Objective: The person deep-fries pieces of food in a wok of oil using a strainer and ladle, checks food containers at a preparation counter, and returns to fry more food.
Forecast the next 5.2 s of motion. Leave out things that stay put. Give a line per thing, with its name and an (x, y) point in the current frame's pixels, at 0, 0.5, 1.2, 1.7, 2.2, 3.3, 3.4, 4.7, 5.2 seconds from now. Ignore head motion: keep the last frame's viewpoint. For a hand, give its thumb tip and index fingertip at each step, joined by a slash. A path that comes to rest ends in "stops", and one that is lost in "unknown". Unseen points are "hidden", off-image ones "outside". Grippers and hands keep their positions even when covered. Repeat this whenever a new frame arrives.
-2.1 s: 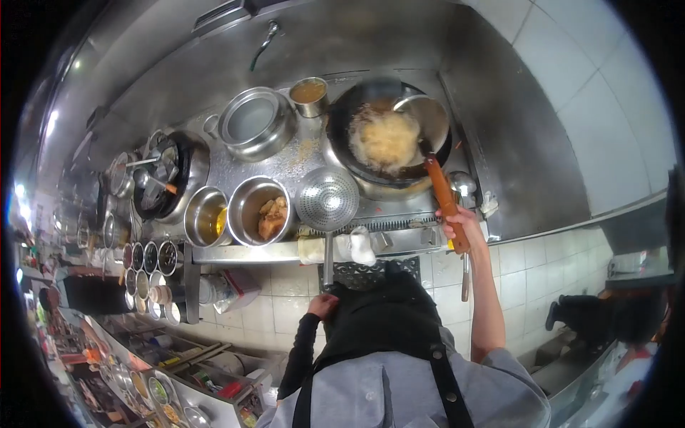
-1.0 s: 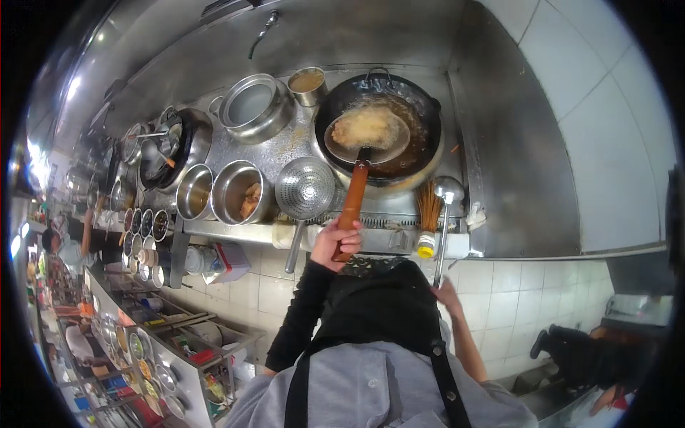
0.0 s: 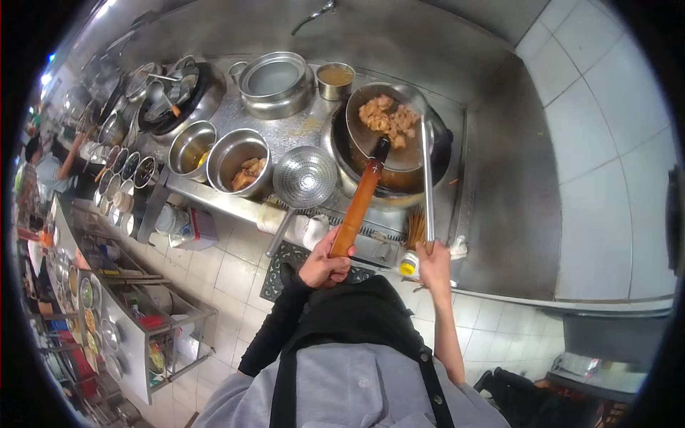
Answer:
mesh strainer with wooden handle: (380, 152) (380, 158) (378, 153) (375, 136) (367, 121) (383, 166) stops
long steel ladle: (427, 171) (403, 170) (421, 176) (439, 178) (442, 177) (445, 179) (440, 180) (432, 166) (426, 169)
batch of fried meat pieces: (389, 120) (393, 130) (392, 133) (403, 138) (407, 146) (406, 150) (408, 150) (401, 141) (402, 143)
left hand: (350, 267)/(353, 225) (346, 266)/(351, 226) (353, 249)/(358, 215) (333, 209)/(344, 179) (329, 204)/(338, 170) (349, 228)/(362, 210) (349, 226)/(362, 210) (349, 264)/(355, 234) (346, 272)/(352, 238)
right hand: (417, 241)/(422, 249) (418, 259)/(421, 262) (419, 255)/(420, 258) (408, 276)/(412, 282) (427, 254)/(429, 253) (448, 230)/(450, 235) (443, 237)/(444, 240) (427, 253)/(427, 270) (429, 241)/(431, 259)

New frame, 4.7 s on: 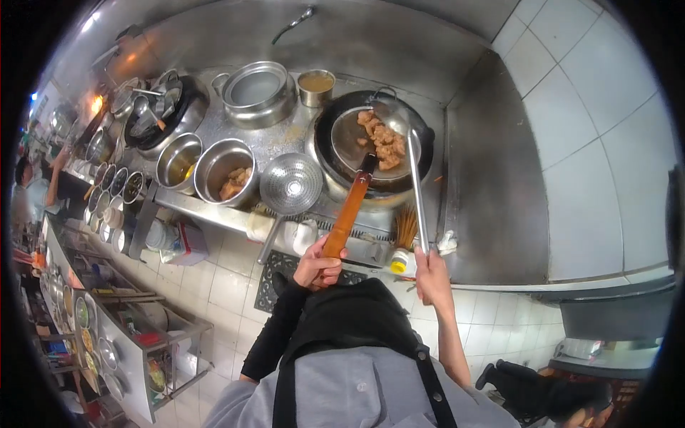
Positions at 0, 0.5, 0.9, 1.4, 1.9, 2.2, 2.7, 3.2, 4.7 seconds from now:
mesh strainer with wooden handle: (368, 165) (368, 165) (368, 163) (368, 163) (368, 164) (368, 162) (358, 160) (356, 161) (341, 172)
long steel ladle: (414, 163) (409, 165) (421, 163) (415, 155) (407, 158) (404, 163) (412, 163) (396, 169) (409, 151)
left hand: (340, 263)/(344, 233) (337, 271)/(341, 238) (340, 265)/(344, 233) (341, 261)/(345, 229) (343, 259)/(346, 227) (341, 258)/(346, 228) (335, 254)/(338, 224) (334, 253)/(338, 223) (304, 249)/(305, 216)
right hand: (416, 246)/(418, 264) (417, 236)/(421, 253) (421, 233)/(423, 250) (424, 223)/(426, 241) (418, 221)/(421, 236) (422, 220)/(428, 232) (426, 244)/(433, 254) (409, 237)/(414, 250) (403, 237)/(403, 244)

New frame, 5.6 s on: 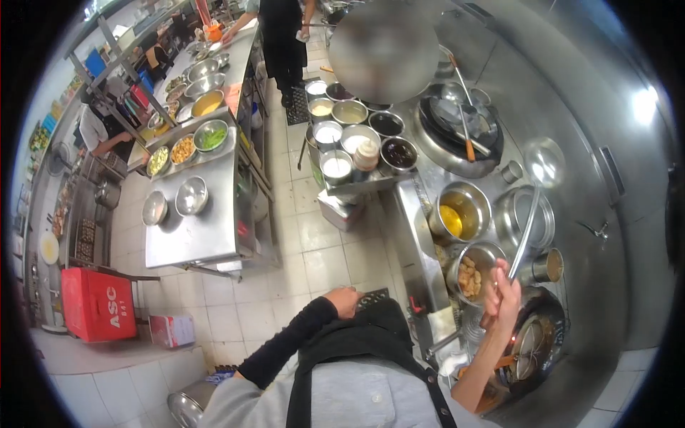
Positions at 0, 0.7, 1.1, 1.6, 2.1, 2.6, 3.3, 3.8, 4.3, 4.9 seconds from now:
long steel ladle: (532, 214) (401, 45) (384, 41) (380, 50) (403, 37) (490, 123) (561, 350) (556, 388) (544, 391) (558, 387)
left hand: (353, 306)/(362, 296) (316, 242)/(320, 239) (317, 230)/(318, 230) (318, 218)/(319, 219) (315, 231)/(316, 231) (321, 275)/(311, 277) (348, 309)/(336, 305) (468, 421)/(465, 421) outside unknown
right hand: (502, 269)/(499, 262) (407, 61)/(408, 64) (391, 50)/(391, 50) (390, 43)/(392, 44) (414, 37)/(416, 39) (519, 139)/(505, 138) (562, 361)/(561, 364) (523, 414)/(527, 411) (504, 415)/(502, 416) (500, 416)/(500, 416)

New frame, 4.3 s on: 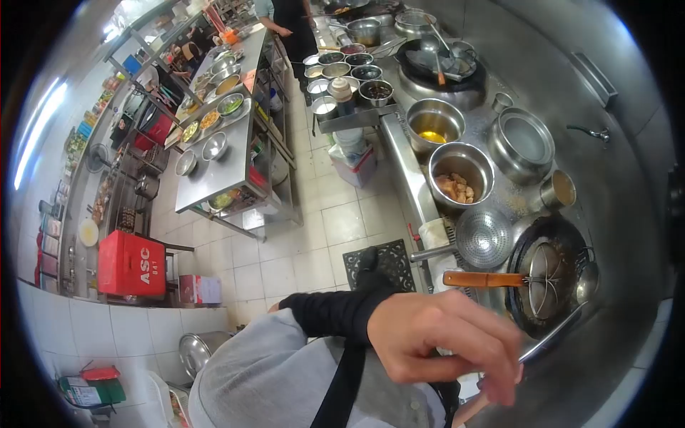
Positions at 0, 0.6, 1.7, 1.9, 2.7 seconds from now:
long steel ladle: (565, 321) (584, 320) (569, 333) stops

